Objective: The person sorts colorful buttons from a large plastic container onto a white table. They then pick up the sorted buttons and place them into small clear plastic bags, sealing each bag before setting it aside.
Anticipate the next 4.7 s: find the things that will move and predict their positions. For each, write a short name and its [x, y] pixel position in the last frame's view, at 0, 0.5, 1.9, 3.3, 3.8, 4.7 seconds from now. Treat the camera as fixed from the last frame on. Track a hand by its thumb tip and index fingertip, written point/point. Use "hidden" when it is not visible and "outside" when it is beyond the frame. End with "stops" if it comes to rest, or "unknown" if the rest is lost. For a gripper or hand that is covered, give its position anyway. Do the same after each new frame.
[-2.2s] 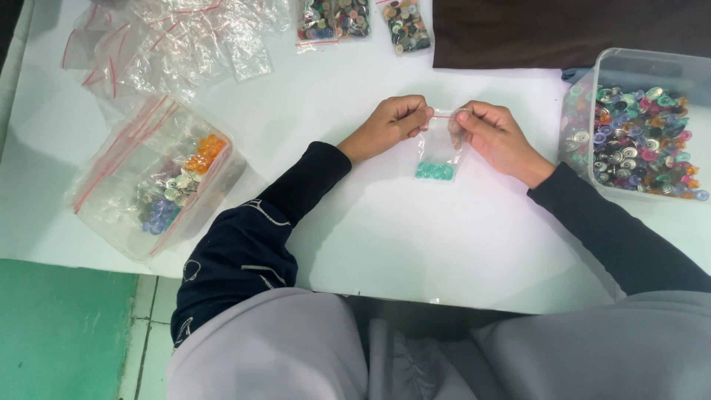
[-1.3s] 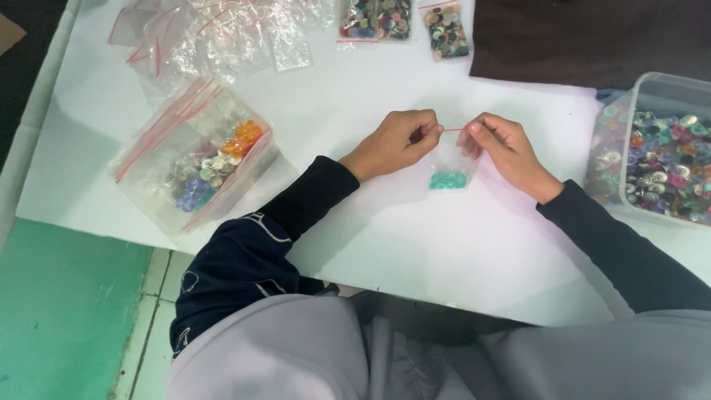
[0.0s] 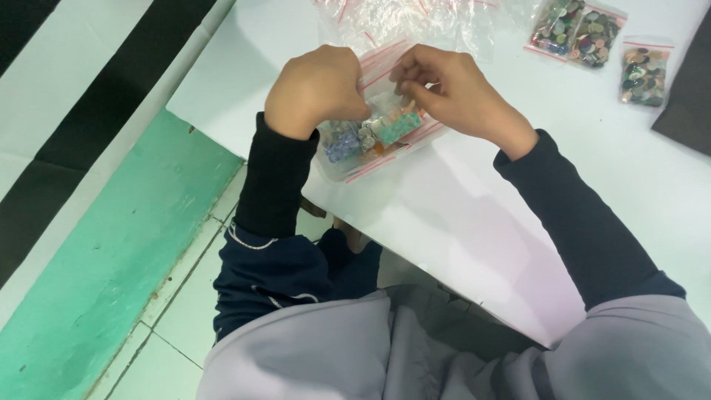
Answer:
small zip bag of teal buttons: [391, 109] [387, 108] [356, 96] stops
bunch of empty clear zip bags: [439, 24] [439, 24] [439, 24] [439, 24] [455, 12] [465, 55]
left hand: [352, 113]/[342, 110] [357, 98]/[356, 79] [370, 73]/[336, 43] [462, 61]/[465, 17] [460, 41]/[448, 17] [489, 106]/[478, 55]
right hand: [411, 85]/[398, 82] [414, 96]/[395, 84] [432, 79]/[440, 52] [507, 44]/[494, 17] [466, 47]/[462, 28] [504, 107]/[499, 88]

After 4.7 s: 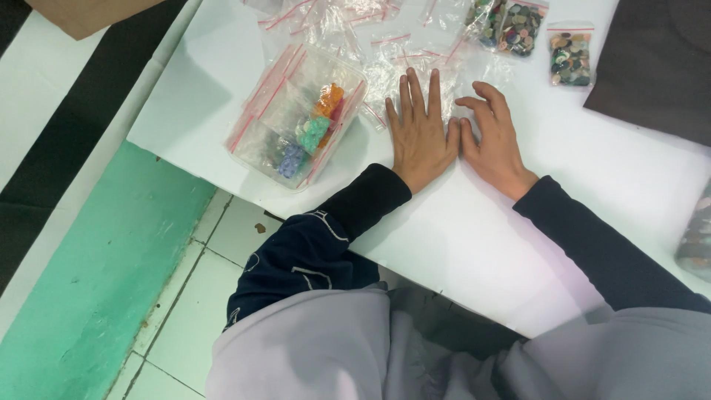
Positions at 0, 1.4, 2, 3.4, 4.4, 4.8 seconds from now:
pink button: hidden hidden hidden hidden [563, 158] [578, 164]
left hand: [453, 118]/[435, 72] [691, 269]/outside outside outside [557, 163]/[563, 156] [575, 171]/[584, 163]
right hand: [466, 119]/[458, 101] [710, 276]/outside outside outside [598, 177]/[607, 170] [609, 177]/[621, 171]

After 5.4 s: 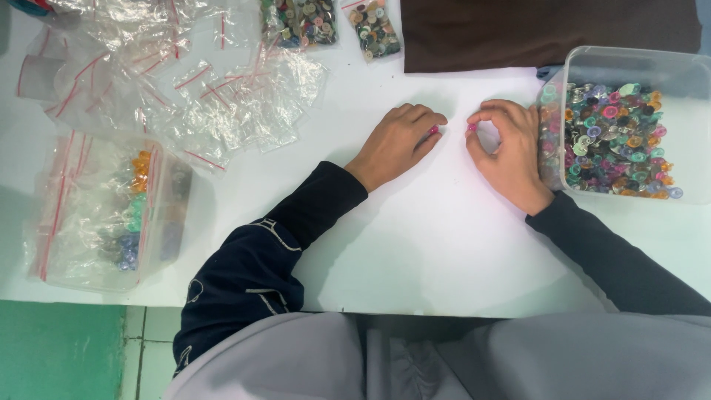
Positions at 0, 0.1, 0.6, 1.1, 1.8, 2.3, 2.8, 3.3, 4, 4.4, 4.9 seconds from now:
pink button: [433, 130] [434, 127] [435, 124] [446, 127] [450, 119] stops
pink button: hidden hidden hidden hidden hidden hidden hidden hidden [550, 70] [437, 89] [411, 98]
pink button: hidden hidden hidden hidden hidden hidden hidden hidden [618, 81] [484, 114] [423, 111]
left hand: [439, 137]/[443, 123] [439, 135]/[444, 120] [439, 131]/[443, 119] [448, 133]/[453, 121] [454, 128]/[457, 108] [576, 98]/[587, 79] [561, 117]/[554, 105] [553, 110]/[554, 106] [543, 76]/[541, 76] [437, 100]/[438, 77] [398, 117]/[394, 111]
right hand: [469, 132]/[472, 125] [468, 133]/[472, 124] [467, 131]/[474, 123] [475, 131]/[480, 123] [478, 130]/[489, 106] [660, 106]/[648, 78] [559, 126]/[556, 113] [575, 122]/[575, 126] [629, 77]/[606, 70] [481, 123]/[482, 99] [424, 113]/[425, 105]

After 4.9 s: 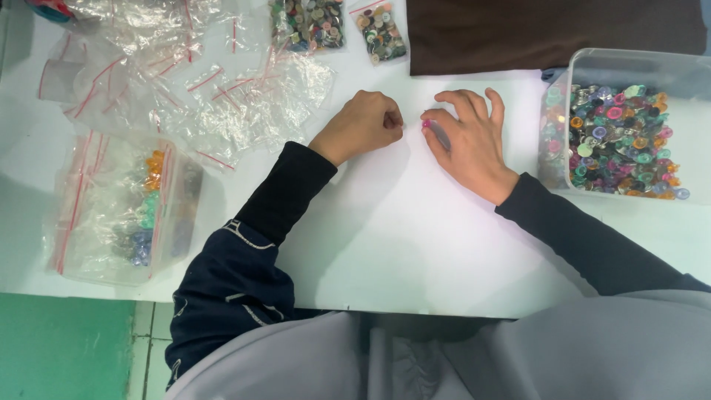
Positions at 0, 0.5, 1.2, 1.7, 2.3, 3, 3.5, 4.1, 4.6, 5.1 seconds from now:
pink button: [414, 114] [392, 120] stops
pink button: hidden hidden hidden hidden hidden hidden hidden [487, 117] [443, 149] [449, 142]
pink button: hidden hidden hidden hidden hidden hidden hidden [543, 124] [502, 136] [474, 145]
left hand: [401, 130]/[397, 124] [399, 127]/[401, 120] [387, 128]/[393, 121] [398, 114]/[401, 105] [576, 107]/[588, 110] [549, 142]/[558, 154] [552, 151]/[560, 155] [478, 120]/[491, 117] [435, 153]/[438, 154] [436, 141]/[444, 140]
right hand: [427, 127]/[427, 119] [422, 128]/[423, 116] [424, 127]/[427, 120] [431, 124]/[435, 108] [598, 134]/[614, 111] [599, 154]/[597, 149] [582, 161]/[591, 159] [544, 128]/[547, 129] [481, 156]/[481, 151] [479, 146]/[483, 148]

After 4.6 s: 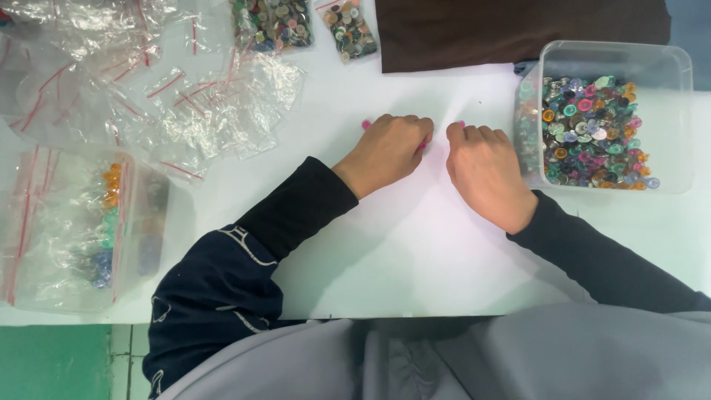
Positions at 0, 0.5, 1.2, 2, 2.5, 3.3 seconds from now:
pink button: [480, 130] [453, 139] hidden hidden hidden hidden
pink button: hidden hidden hidden hidden [519, 82] [367, 123]
left hand: [415, 149]/[418, 150] [416, 137]/[423, 135] [534, 93]/[549, 107] [534, 111]/[538, 123] [502, 79]/[514, 82] [362, 126]/[365, 121]
right hand: [460, 149]/[460, 145] [458, 140]/[462, 141] [592, 93]/[587, 91] [600, 104]/[576, 106] [572, 84]/[575, 81] [412, 126]/[413, 123]

